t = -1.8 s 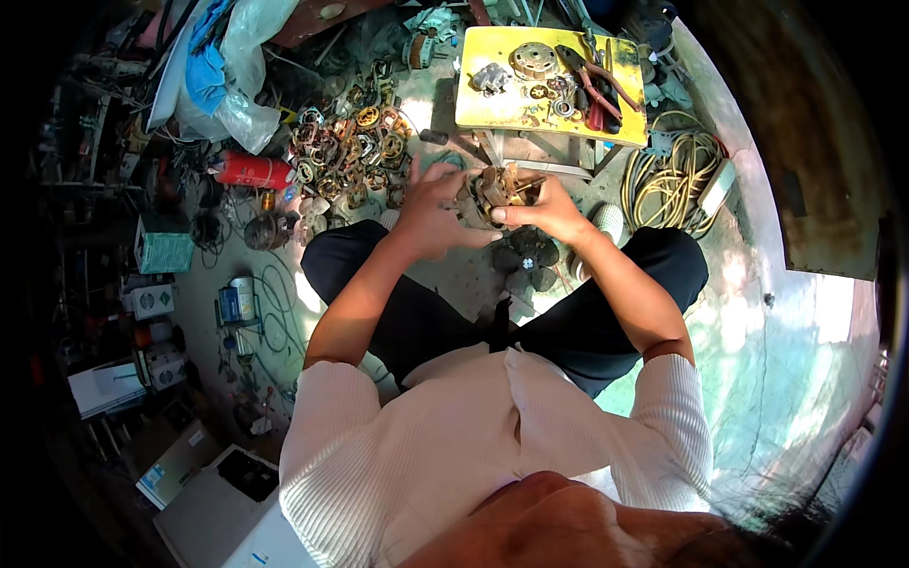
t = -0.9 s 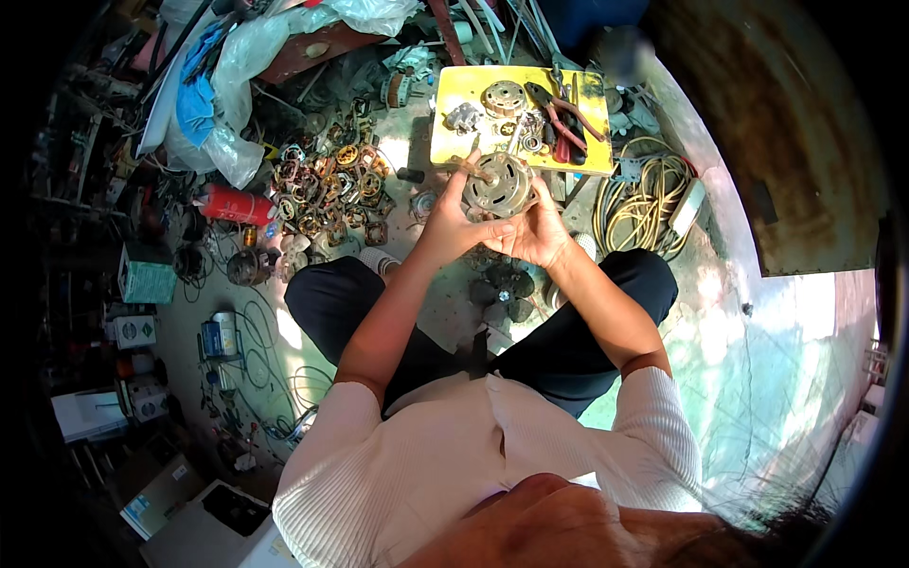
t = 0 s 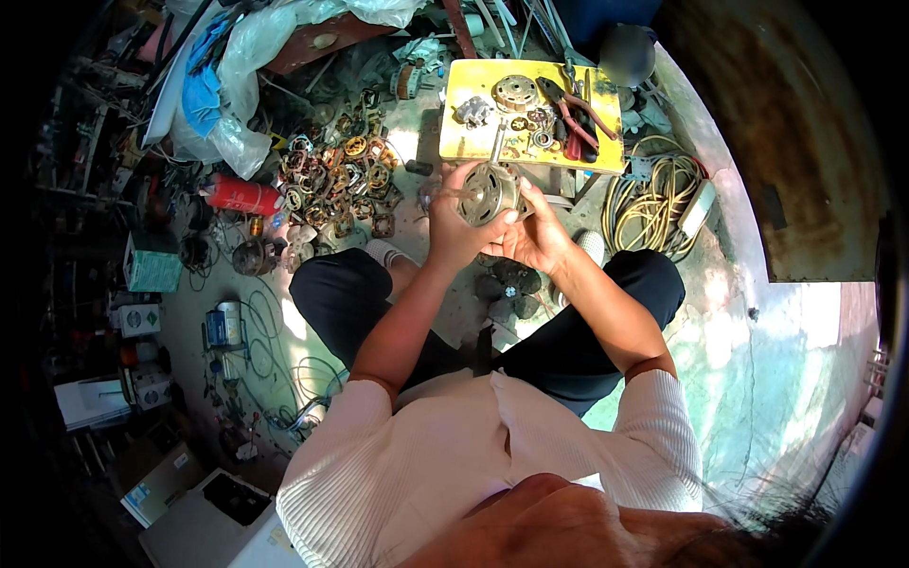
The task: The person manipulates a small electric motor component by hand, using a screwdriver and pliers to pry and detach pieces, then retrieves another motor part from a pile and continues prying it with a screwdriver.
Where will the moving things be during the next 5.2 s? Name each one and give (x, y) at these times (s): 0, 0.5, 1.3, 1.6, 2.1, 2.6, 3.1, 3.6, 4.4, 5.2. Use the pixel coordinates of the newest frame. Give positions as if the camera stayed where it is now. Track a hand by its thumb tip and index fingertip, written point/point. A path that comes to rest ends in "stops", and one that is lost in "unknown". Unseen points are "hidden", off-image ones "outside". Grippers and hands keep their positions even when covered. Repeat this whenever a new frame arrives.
motor rotor with shaft and metal end cap: (484, 195) (485, 191) (457, 203) (475, 193) (480, 192) (474, 196) (468, 204) (467, 197) (466, 206) (403, 194)
rusty motor stator with copper windings: (517, 197) (521, 195) (474, 210) (499, 204) (495, 215) (487, 215) (482, 221) (480, 212) (474, 225) (501, 220)
left hand: (512, 214)/(485, 166) (516, 213)/(481, 159) (445, 181)/(461, 180) (475, 187)/(474, 179) (474, 197)/(491, 190) (468, 192)/(486, 188) (459, 202)/(473, 191) (456, 188)/(474, 184) (459, 194)/(479, 194) (378, 176)/(415, 180)
right hand: (525, 177)/(479, 192) (523, 172)/(484, 183) (484, 219)/(498, 172) (475, 227)/(486, 195) (474, 241)/(503, 201) (468, 242)/(499, 201) (463, 249)/(495, 206) (464, 237)/(494, 202) (467, 241)/(491, 212) (522, 198)/(484, 207)

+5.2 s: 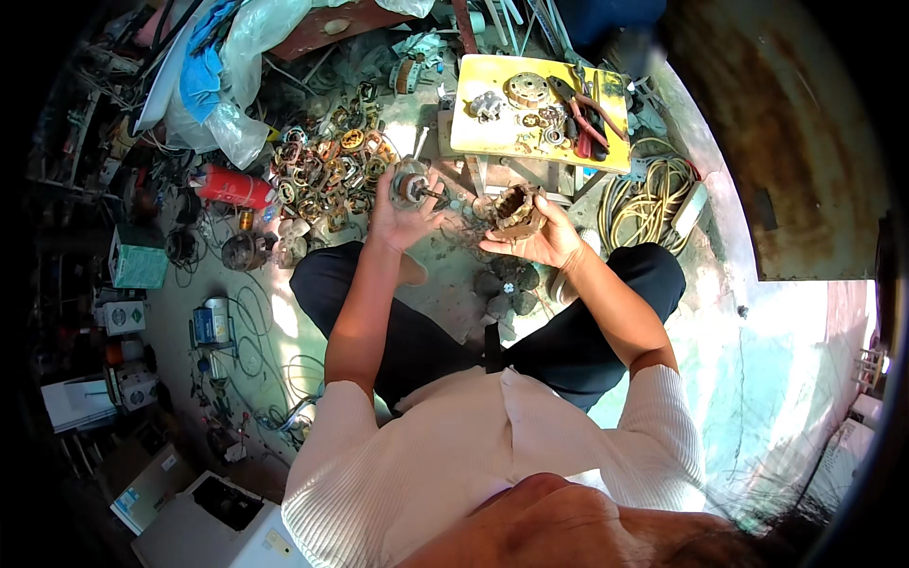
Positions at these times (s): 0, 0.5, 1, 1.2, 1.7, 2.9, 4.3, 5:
motor rotor with shaft and metal end cap: (411, 185) (403, 132) (403, 123) (406, 125) (414, 123) (587, 52) (630, 317) hidden
rusty motor stator with copper windings: (516, 213) (515, 210) (495, 135) (479, 133) (478, 124) stops
left hand: (387, 165)/(422, 172) (379, 113)/(412, 119) (377, 109)/(399, 110) (376, 110)/(403, 110) (394, 113)/(418, 107) (379, 106)/(399, 113) (350, 149)/(358, 151) (372, 150)/(375, 147)
right hand: (537, 192)/(498, 199) (513, 182)/(508, 195) (478, 155)/(506, 110) (475, 153)/(487, 107) (458, 145)/(463, 135) (619, 100)/(600, 107) (609, 338)/(603, 341) (687, 207)/(697, 202)

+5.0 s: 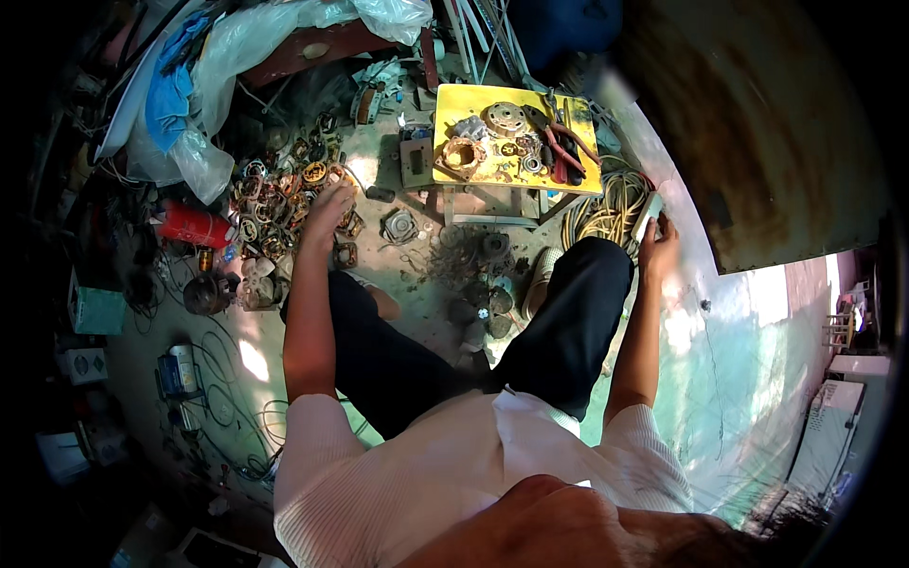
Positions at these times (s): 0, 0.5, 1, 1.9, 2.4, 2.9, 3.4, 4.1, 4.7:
rusty motor stator with copper windings: (460, 156) (460, 156) (459, 161) (442, 146) (442, 145) (438, 143) (431, 136) (428, 140) (430, 152)
left hand: (348, 184)/(347, 181) (369, 177)/(369, 173) (442, 164)/(431, 162) (430, 154)/(434, 144) (444, 162)/(439, 136) (439, 163)/(430, 134) (429, 151)/(421, 127) (403, 140)/(420, 135) (406, 143)/(434, 149)
right hand: (653, 219)/(661, 213) (487, 150)/(497, 148) (482, 163)/(488, 165) (475, 147)/(471, 146) (475, 143)/(481, 155) (476, 150)/(466, 164) (473, 158)/(459, 157) stops

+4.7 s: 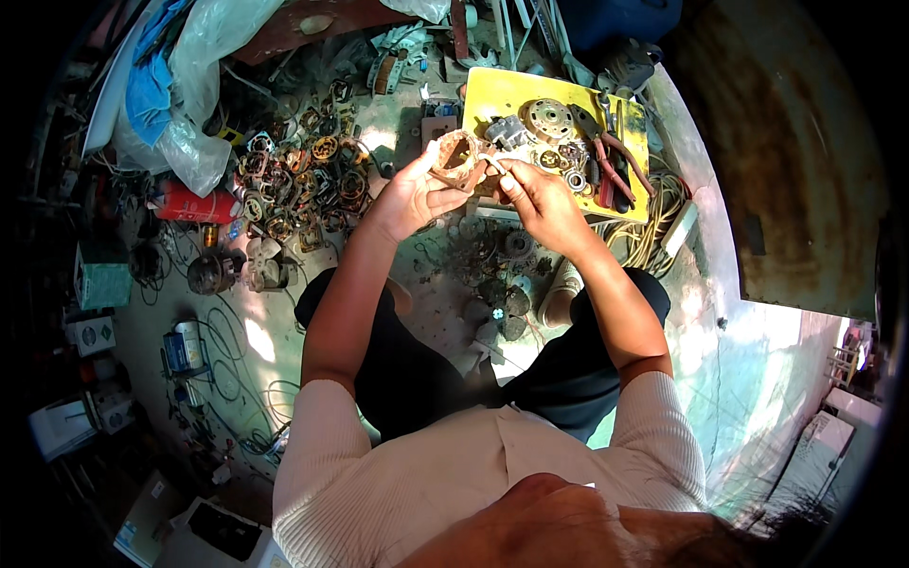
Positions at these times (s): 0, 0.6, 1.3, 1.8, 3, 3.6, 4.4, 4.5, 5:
rusty motor stator with copper windings: (457, 158) (462, 164) (462, 164) (459, 173) (462, 162) (458, 157) (462, 180) (463, 177) (468, 169)
left hand: (427, 143)/(462, 149) (440, 147)/(458, 154) (436, 144)/(459, 159) (437, 147)/(458, 167) (435, 143)/(455, 159) (470, 163)/(458, 150) (446, 149)/(468, 157) (446, 149)/(467, 157) (462, 169)/(469, 148)
right hand: (504, 181)/(496, 169) (498, 186)/(493, 164) (505, 173)/(491, 165) (508, 178)/(498, 178) (501, 174)/(502, 174) (499, 176)/(492, 187) (497, 195)/(505, 188) (497, 193)/(504, 186) (519, 158)/(519, 159)

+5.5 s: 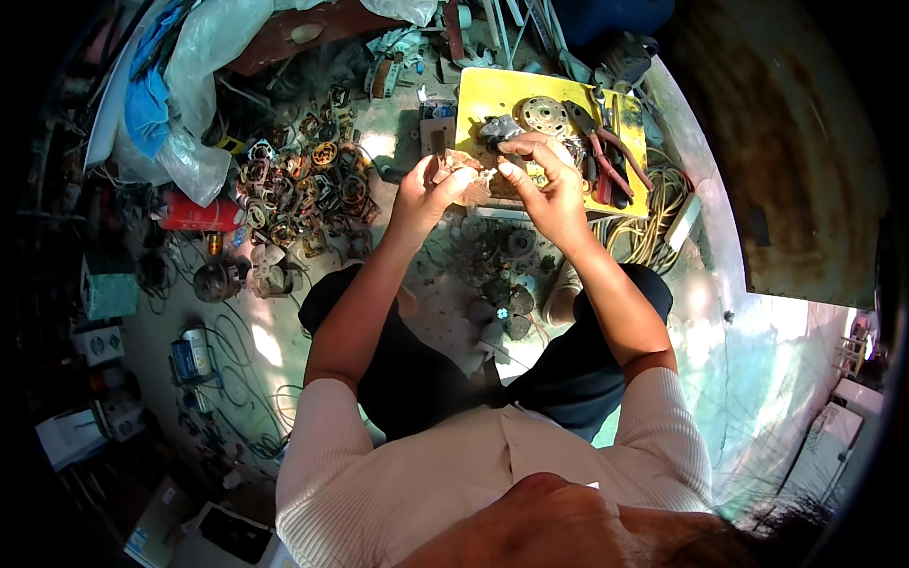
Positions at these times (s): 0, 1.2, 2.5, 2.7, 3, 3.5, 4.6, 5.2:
rusty motor stator with copper windings: (464, 177) (446, 162) (450, 174) (452, 173) (466, 176) (470, 181) (457, 155) (478, 174)
small bundle of lead wires: (503, 156) (504, 154) (484, 199) (485, 192) (502, 182) (499, 192) (528, 143) (526, 154)
left hand: (467, 173)/(465, 159) (466, 176)/(450, 142) (470, 192)/(437, 148) (469, 193)/(447, 155) (474, 183)/(467, 158) (466, 172)/(464, 164) (477, 167)/(453, 138) (498, 191)/(477, 156)
right hand: (504, 166)/(509, 145) (528, 146)/(509, 153) (486, 203)/(507, 204) (492, 192)/(489, 215) (507, 171)/(499, 189) (500, 196)/(494, 179) (514, 146)/(517, 147) (516, 156)/(528, 164)

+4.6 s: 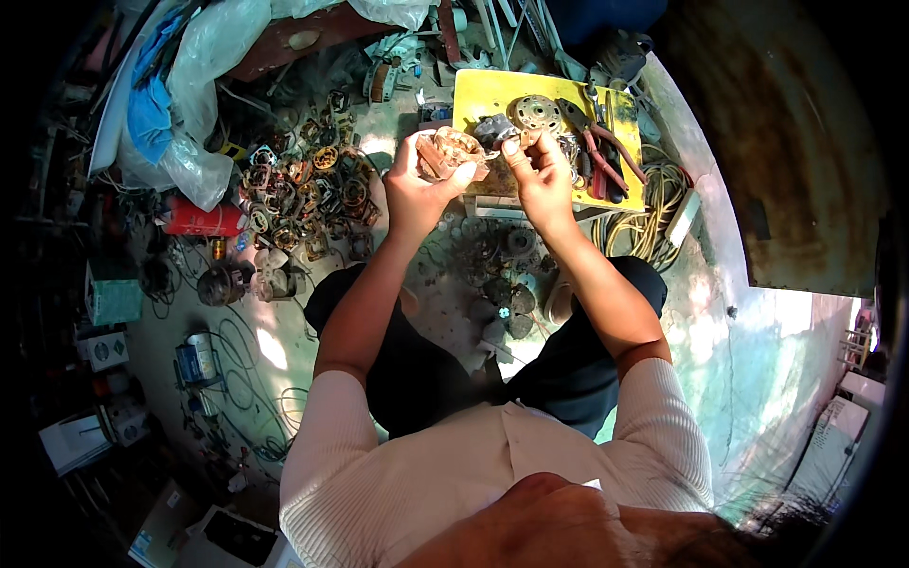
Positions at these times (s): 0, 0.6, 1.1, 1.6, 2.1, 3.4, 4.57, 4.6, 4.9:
rusty motor stator with copper windings: (450, 155) (471, 172) (435, 156) (466, 175) (444, 159) (412, 157) (454, 162) (454, 159) (434, 154)
small bundle of lead wires: (520, 141) (517, 151) (497, 168) (506, 153) (496, 154) (475, 220) (528, 167) (530, 164) (523, 165)
left hand: (470, 165)/(446, 138) (491, 188)/(470, 155) (457, 165)/(438, 143) (482, 185)/(468, 160) (466, 170)/(448, 145) (378, 146)/(410, 136) (451, 170)/(448, 140) (444, 165)/(448, 140) (392, 135)/(442, 139)
right hand: (506, 144)/(509, 145) (508, 153)/(520, 160) (484, 168)/(486, 145) (501, 151)/(512, 157) (490, 159)/(504, 168) (477, 206)/(479, 193) (498, 164)/(502, 157) (501, 159)/(506, 154) (498, 167)/(504, 152)

